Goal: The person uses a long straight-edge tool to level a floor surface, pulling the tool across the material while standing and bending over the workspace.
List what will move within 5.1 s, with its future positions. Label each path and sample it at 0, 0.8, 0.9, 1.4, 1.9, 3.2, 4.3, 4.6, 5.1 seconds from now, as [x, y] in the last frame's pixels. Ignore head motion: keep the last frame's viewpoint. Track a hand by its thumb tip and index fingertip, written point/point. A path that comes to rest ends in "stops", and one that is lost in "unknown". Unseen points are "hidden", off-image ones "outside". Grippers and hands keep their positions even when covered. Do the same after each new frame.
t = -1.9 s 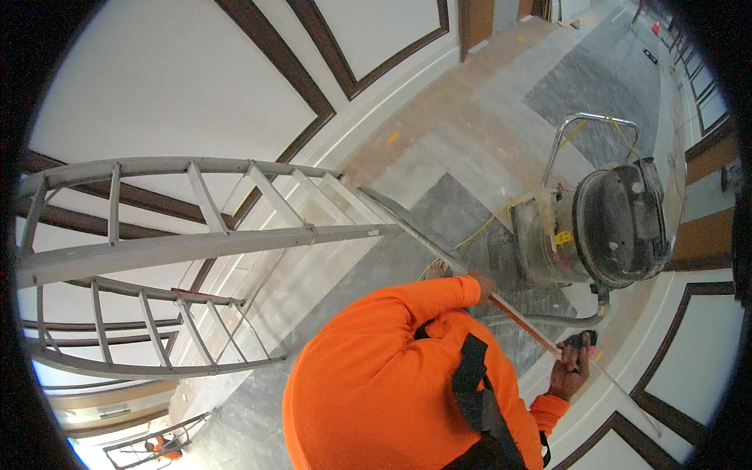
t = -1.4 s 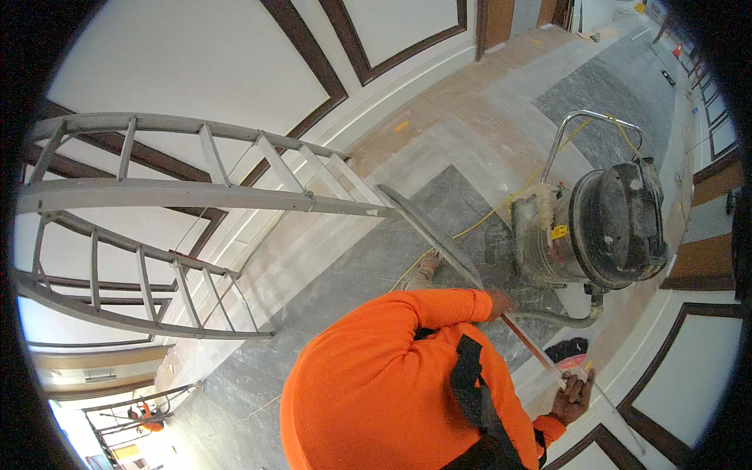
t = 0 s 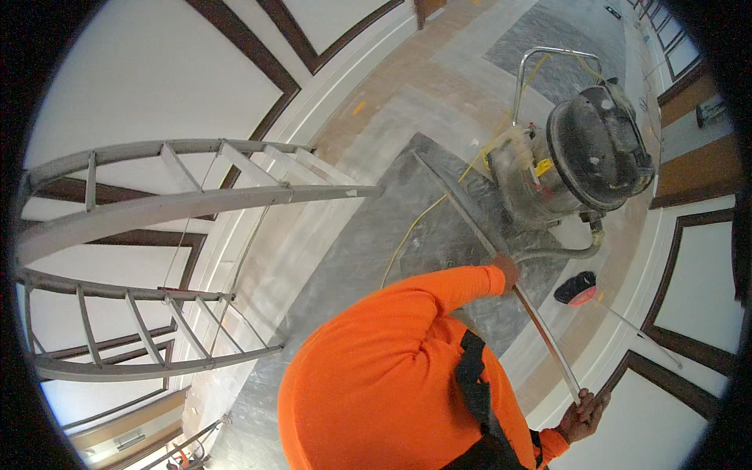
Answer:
long metal vacuum wand with hose: [498, 258] [467, 322] [472, 322] [487, 295] [507, 331] [489, 365] [487, 364] [463, 374] [475, 349]
left hand: [505, 288]/[508, 281] [482, 349]/[483, 343] [484, 341]/[486, 335] [489, 294]/[487, 286] [504, 330]/[505, 324] [485, 372]/[486, 369] [482, 369]/[484, 366] [460, 384]/[463, 380] [470, 352]/[475, 348]
right hand: [600, 406]/[605, 390] [566, 465]/[580, 446] [566, 460]/[578, 442] [542, 425]/[544, 417] outside outside outside outside outside/[504, 469]

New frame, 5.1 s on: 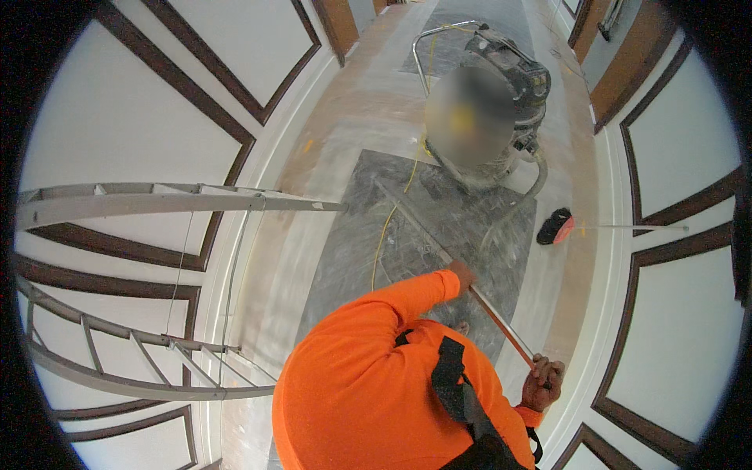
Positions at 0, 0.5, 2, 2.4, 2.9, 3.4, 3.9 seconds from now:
long metal vacuum wand with hose: [455, 264] [455, 278] [468, 279] [476, 297] [455, 282] [421, 241] [426, 267]
left hand: [462, 286]/[465, 282] [467, 293]/[475, 289] [478, 297]/[480, 293] [484, 311]/[486, 308] [465, 298]/[473, 294] [434, 254]/[434, 250] [445, 285]/[447, 278]
right hand: [555, 372]/[554, 362] [572, 368]/[573, 357] [572, 389]/[571, 381] [589, 400]/[586, 393] [573, 374]/[573, 360] [525, 319]/[517, 321] [548, 346]/[543, 345]

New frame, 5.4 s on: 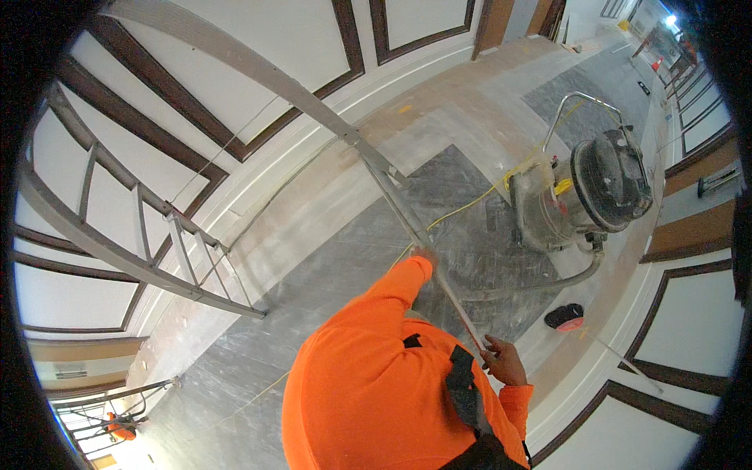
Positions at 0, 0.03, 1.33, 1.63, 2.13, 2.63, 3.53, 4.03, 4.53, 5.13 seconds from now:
long metal vacuum wand with hose: [425, 250] [429, 249] [408, 211] [391, 215] [369, 233] [347, 248] [376, 242] [381, 240] [369, 246] [362, 260]
steel canister vacuum with black lid: [583, 192] [583, 192] [583, 192] [583, 192] [583, 192] [583, 192] [583, 192] [588, 202] stops
left hand: [438, 264]/[437, 259] [436, 262]/[435, 258] [367, 369]/[358, 369] [378, 355]/[373, 353] [349, 343]/[343, 340] [353, 326]/[348, 320] [408, 270]/[415, 278] [396, 270]/[402, 277] [381, 282]/[385, 286] [371, 294]/[375, 298]
right hand: [487, 351]/[489, 340] [484, 349]/[487, 338] [476, 277]/[477, 264] [463, 278]/[462, 263] [439, 307]/[442, 289] [423, 317]/[419, 298] [553, 247]/[555, 240] [643, 200]/[653, 200] [642, 196]/[651, 193] [638, 191]/[646, 186]

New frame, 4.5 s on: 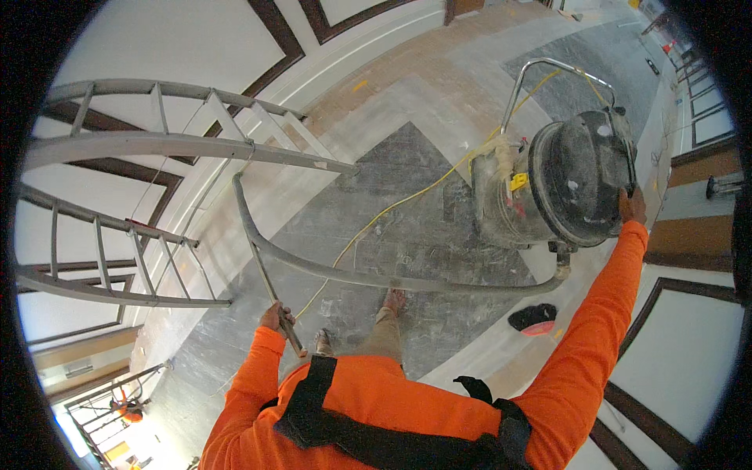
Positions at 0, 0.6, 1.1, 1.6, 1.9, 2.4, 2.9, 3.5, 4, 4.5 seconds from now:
long metal vacuum wand with hose: [261, 266] [256, 280] [252, 278] [256, 272] [264, 257] [247, 259] [241, 261] [228, 276] [233, 272] [242, 264]
steel canister vacuum with black lid: [552, 188] [547, 185] [546, 204] [533, 224] [522, 239] [459, 259] stops
left hand: [276, 300]/[280, 304] [268, 313]/[272, 316] [263, 306]/[271, 309] [272, 299]/[279, 303] [294, 278]/[303, 282] [298, 276]/[306, 283] [281, 270]/[290, 278] [264, 279]/[270, 284] [270, 275]/[278, 281] [277, 274]/[286, 277]
right hand: [622, 187]/[638, 182] [617, 178]/[630, 170] [610, 193]/[626, 193] [596, 221]/[617, 222] [575, 237]/[599, 238] [293, 335]/[300, 317] [279, 348]/[281, 329] [280, 337]/[272, 319] [284, 335]/[274, 315] [297, 344]/[286, 324]

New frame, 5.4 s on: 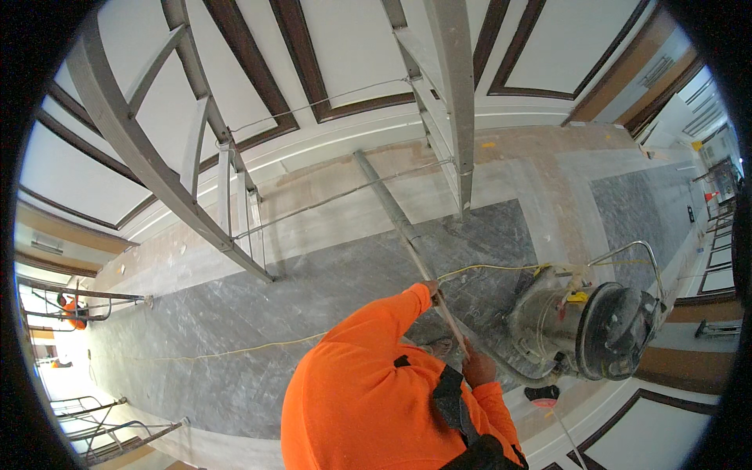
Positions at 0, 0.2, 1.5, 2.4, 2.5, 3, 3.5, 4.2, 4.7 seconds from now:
long metal vacuum wand with hose: [416, 254] [419, 254] [416, 258] [416, 256] [415, 254] [403, 256] [363, 263] [376, 256] [383, 256]
left hand: [437, 281]/[442, 288] [440, 281]/[443, 286] [432, 289]/[433, 298] [433, 291]/[434, 298] [432, 290]/[433, 297] [423, 293]/[422, 300] [395, 306]/[397, 305] [407, 290]/[412, 299] [414, 290]/[417, 296]
right hand: [468, 359]/[469, 338] [470, 358]/[471, 338] [446, 365]/[454, 344] [440, 366]/[449, 347] [441, 365]/[449, 345] [434, 368]/[442, 347] [425, 358]/[429, 336] [436, 358]/[439, 336] [441, 362]/[444, 337]

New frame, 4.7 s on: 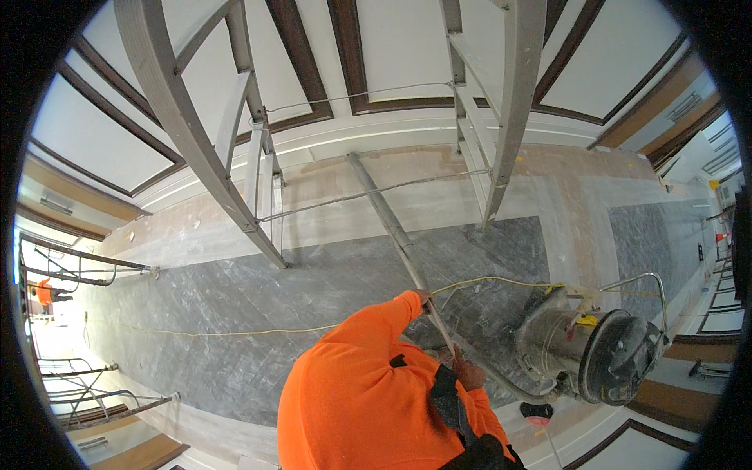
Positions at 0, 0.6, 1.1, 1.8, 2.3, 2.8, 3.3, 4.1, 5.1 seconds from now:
long metal vacuum wand with hose: [407, 256] [423, 259] [409, 258] [362, 254] [348, 245] [372, 248] [381, 257] [351, 252] [415, 263]
left hand: [432, 293]/[434, 300] [446, 294]/[447, 303] [435, 303]/[433, 307] [393, 282]/[396, 289] [370, 261]/[375, 267] [397, 274]/[403, 282] [409, 284]/[407, 293] [377, 265]/[381, 272] [441, 285]/[441, 292]
right hand: [453, 368]/[459, 343] [461, 368]/[469, 347] [447, 370]/[454, 351] [428, 347]/[427, 327] [415, 322]/[411, 303] [432, 336]/[435, 319] [438, 355]/[442, 334] [410, 330]/[414, 313] [468, 359]/[473, 343]

